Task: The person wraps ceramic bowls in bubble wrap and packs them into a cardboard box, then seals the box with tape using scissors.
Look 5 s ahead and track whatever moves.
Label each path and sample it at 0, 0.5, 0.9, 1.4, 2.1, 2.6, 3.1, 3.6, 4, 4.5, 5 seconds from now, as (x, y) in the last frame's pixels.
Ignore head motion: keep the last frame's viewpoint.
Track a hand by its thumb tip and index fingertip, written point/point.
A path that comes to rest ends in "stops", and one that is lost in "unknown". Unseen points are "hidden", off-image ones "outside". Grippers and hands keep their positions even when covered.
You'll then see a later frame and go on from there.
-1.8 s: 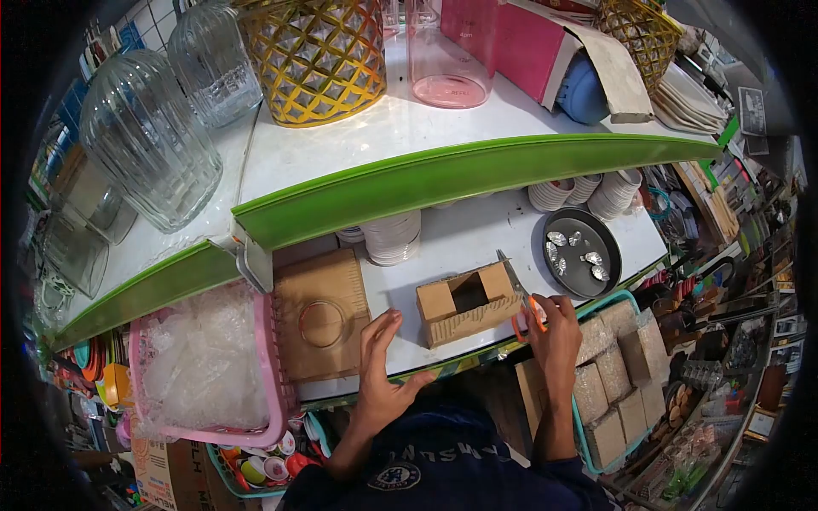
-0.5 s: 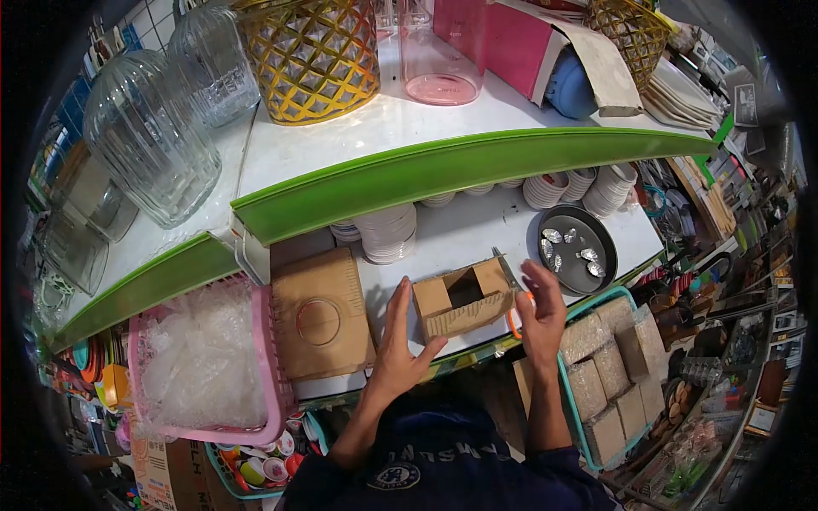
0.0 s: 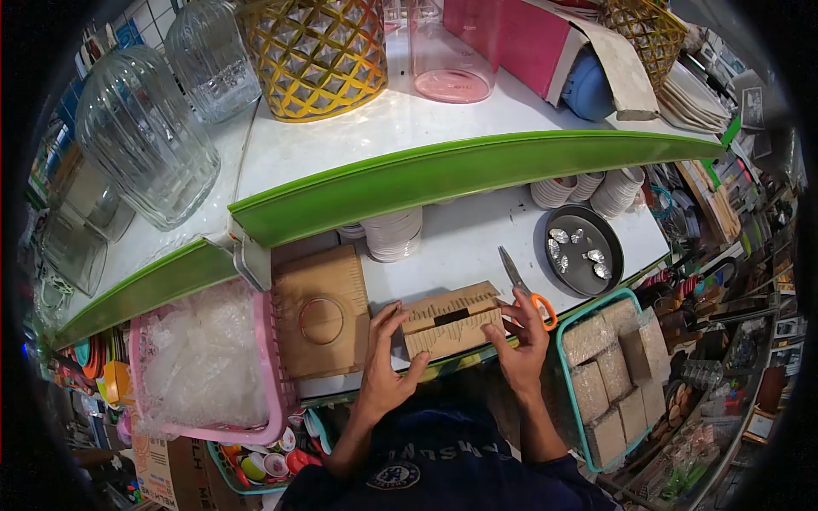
small brown cardboard box: (451, 322) (450, 321) (450, 322) (450, 320) (445, 322) (431, 330) stops
left hand: (424, 352)/(403, 309) (420, 345)/(408, 320) (420, 346)/(410, 321) (421, 352)/(413, 337) (430, 361)/(417, 342) (431, 360)/(413, 345) (434, 360)/(423, 337) stops
right hand: (484, 327)/(510, 288) (484, 326)/(510, 290) (485, 325)/(508, 289) (484, 324)/(504, 290) (481, 321)/(482, 303) (425, 327)/(430, 316) (425, 323)/(431, 312) (426, 326)/(427, 314) (424, 316)/(425, 292) (419, 316)/(419, 284) (418, 315)/(420, 285)

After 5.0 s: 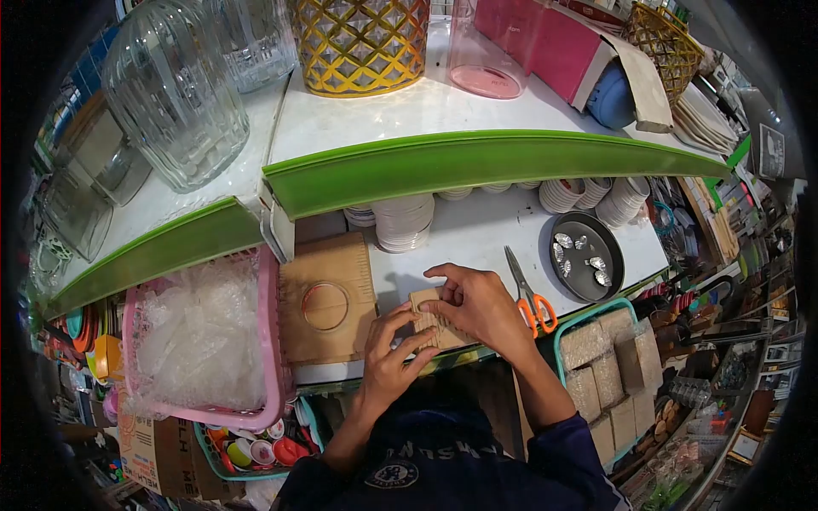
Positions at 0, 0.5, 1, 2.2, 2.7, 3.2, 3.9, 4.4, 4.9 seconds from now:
small brown cardboard box: (444, 321) (444, 321) (446, 318) (449, 317) (447, 315) (446, 319) (444, 317) (456, 308) (448, 336)
left hand: (432, 350)/(431, 332) (434, 349)/(429, 335) (434, 348)/(418, 326) (433, 350)/(417, 324) (436, 350)/(426, 330) (436, 351)/(428, 332) (437, 352)/(428, 332) (435, 350)/(425, 330) (385, 302)/(393, 291)
right hand: (427, 305)/(431, 276) (433, 314)/(430, 280) (438, 336)/(423, 285) (434, 335)/(420, 288) (436, 335)/(422, 290) (432, 308)/(428, 272) (433, 310)/(428, 270) (498, 285)/(491, 258) (498, 326)/(479, 311)

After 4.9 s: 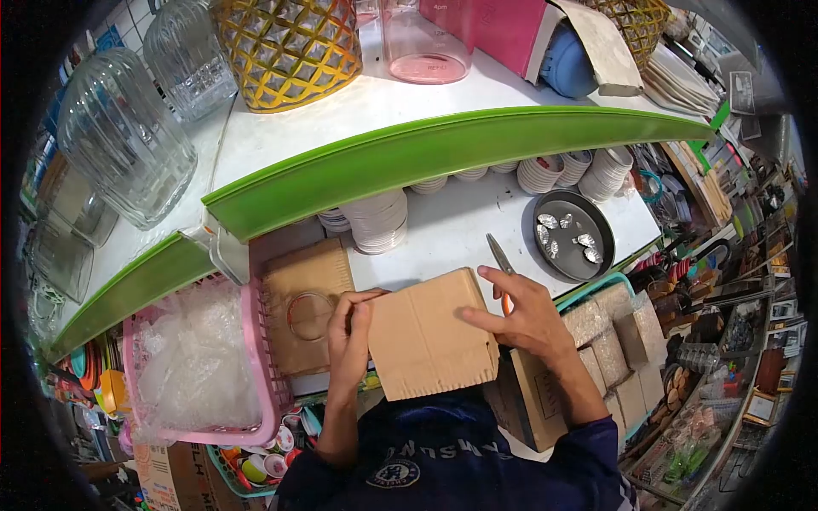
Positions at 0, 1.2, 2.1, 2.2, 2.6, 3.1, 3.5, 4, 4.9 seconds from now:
small brown cardboard box: (431, 335) (450, 300) (442, 300) (441, 299) (445, 302) (449, 300) (446, 300) (445, 295) (446, 302)
left hand: (363, 307)/(371, 295) (438, 318)/(438, 300) (449, 342)/(427, 276) (448, 341)/(427, 277) (449, 342)/(429, 276) (449, 336)/(419, 275) (449, 334)/(409, 275) (451, 331)/(403, 276) (378, 432)/(378, 421)
right hand: (482, 319)/(458, 306) (483, 332)/(480, 273) (464, 311)/(453, 289) (458, 309)/(452, 287) (470, 343)/(466, 268) (467, 334)/(471, 260) (467, 331)/(469, 264) (471, 331)/(473, 263) (419, 407)/(413, 406)

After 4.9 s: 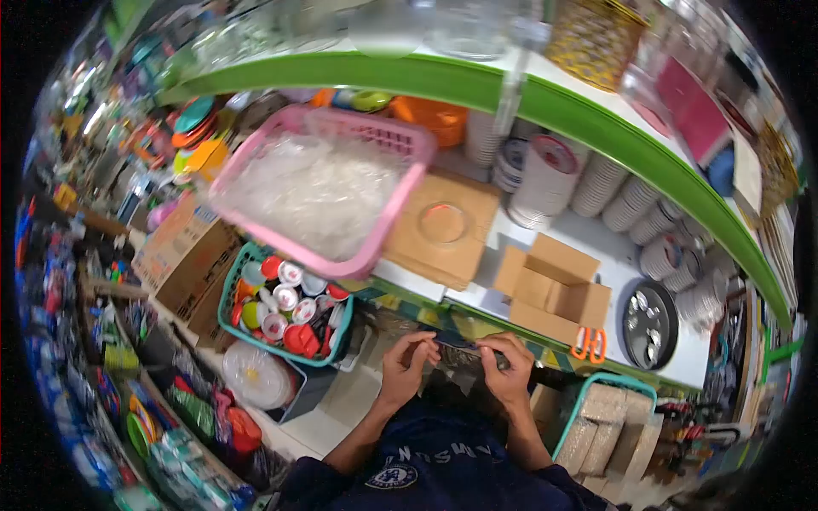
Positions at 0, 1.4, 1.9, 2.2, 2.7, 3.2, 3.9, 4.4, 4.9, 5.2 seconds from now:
small white bowl with patterned rim: hidden (308, 278) (310, 280) (312, 280) (296, 297) (295, 315) (292, 320) (281, 330) stops
small white bowl with red flowers: hidden (291, 272) (291, 272) (291, 272) (291, 272) (296, 274) (286, 316) (282, 328) stops
left hand: (426, 345)/(432, 337) (307, 296)/(310, 290) (303, 290)/(305, 286) (304, 290)/(305, 286) (300, 298)/(299, 294) (291, 315)/(286, 310) (285, 314)/(287, 314) (277, 326)/(273, 323) stops
right hand: (482, 345)/(480, 339) (304, 291)/(304, 280) (307, 293)/(308, 286) (312, 293)/(311, 286) (298, 307)/(294, 302) (302, 279)/(306, 267) (290, 311)/(288, 300) (292, 298)/(297, 292) stops

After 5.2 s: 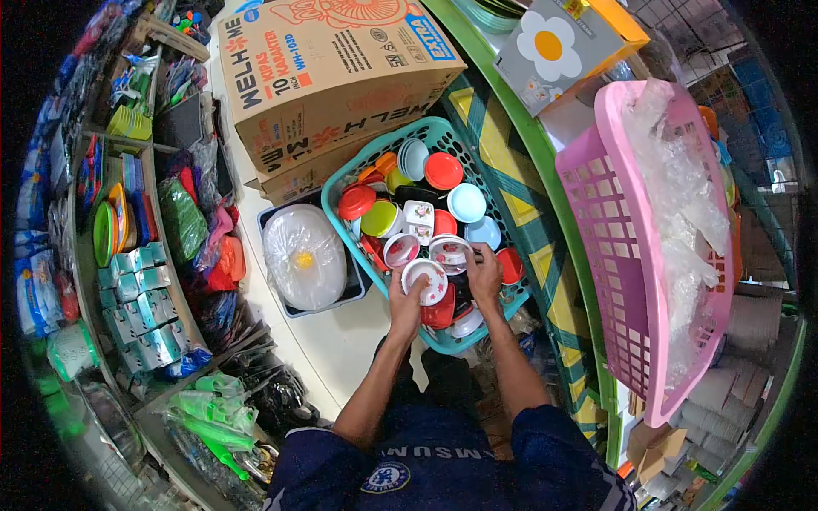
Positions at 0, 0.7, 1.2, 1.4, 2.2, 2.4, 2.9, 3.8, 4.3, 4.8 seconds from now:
small white bowl with patterned rim: (424, 284) (420, 302) (420, 305) (426, 306) (526, 376) (548, 399) (595, 460) (637, 481) (666, 468) (670, 474)
small white bowl with red flowers: (424, 281) (423, 300) (423, 303) (429, 303) (527, 375) (548, 399) (594, 461) (634, 484) (629, 492) (626, 504)
small white floral bowls: (450, 253) (447, 256) (451, 259) (458, 283) (529, 381) (550, 401) (596, 464) (634, 489) (630, 497) (626, 507)
left hand: (425, 276)/(416, 263) (421, 294)/(419, 279) (423, 298)/(426, 281) (426, 291)/(433, 278) (525, 364)/(520, 349) (555, 392)/(551, 373) (590, 446)/(603, 442) (641, 487)/(647, 464) (671, 468)/(672, 453) (686, 464)/(677, 458)
right hand: (466, 250)/(471, 245) (464, 251)/(467, 245) (467, 268)/(475, 264) (473, 292)/(483, 288) (538, 396)/(552, 371) (558, 413)/(567, 389) (597, 469)/(615, 454) (631, 485)/(641, 479) (631, 492)/(639, 488) (629, 503)/(632, 497)

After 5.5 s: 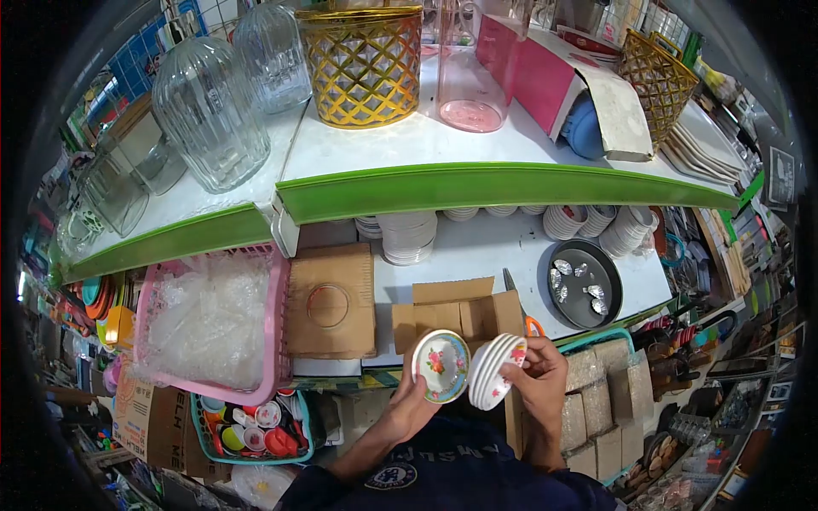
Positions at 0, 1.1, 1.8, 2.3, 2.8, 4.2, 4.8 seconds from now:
small white bowl with patterned rim: (441, 367) (441, 366) (425, 358) (438, 367) (436, 364) (431, 359) (442, 361)
small white bowl with red flowers: (489, 370) (444, 364) (425, 354) (443, 366) (442, 367) (435, 358) (445, 361)
small white floral bowls: (500, 372) (496, 361) (519, 355) (483, 366) (457, 370) (478, 359) (451, 361)
left hand: (421, 373)/(431, 338) (405, 360)/(443, 340) (388, 350)/(432, 329) (430, 372)/(433, 339) (419, 369)/(430, 341) (408, 355)/(426, 331) (409, 353)/(444, 337)
right hand: (501, 367)/(512, 344) (495, 356)/(504, 336) (518, 351)/(527, 331) (489, 361)/(501, 340) (465, 368)/(477, 350) (485, 348)/(492, 334) (464, 350)/(470, 332)

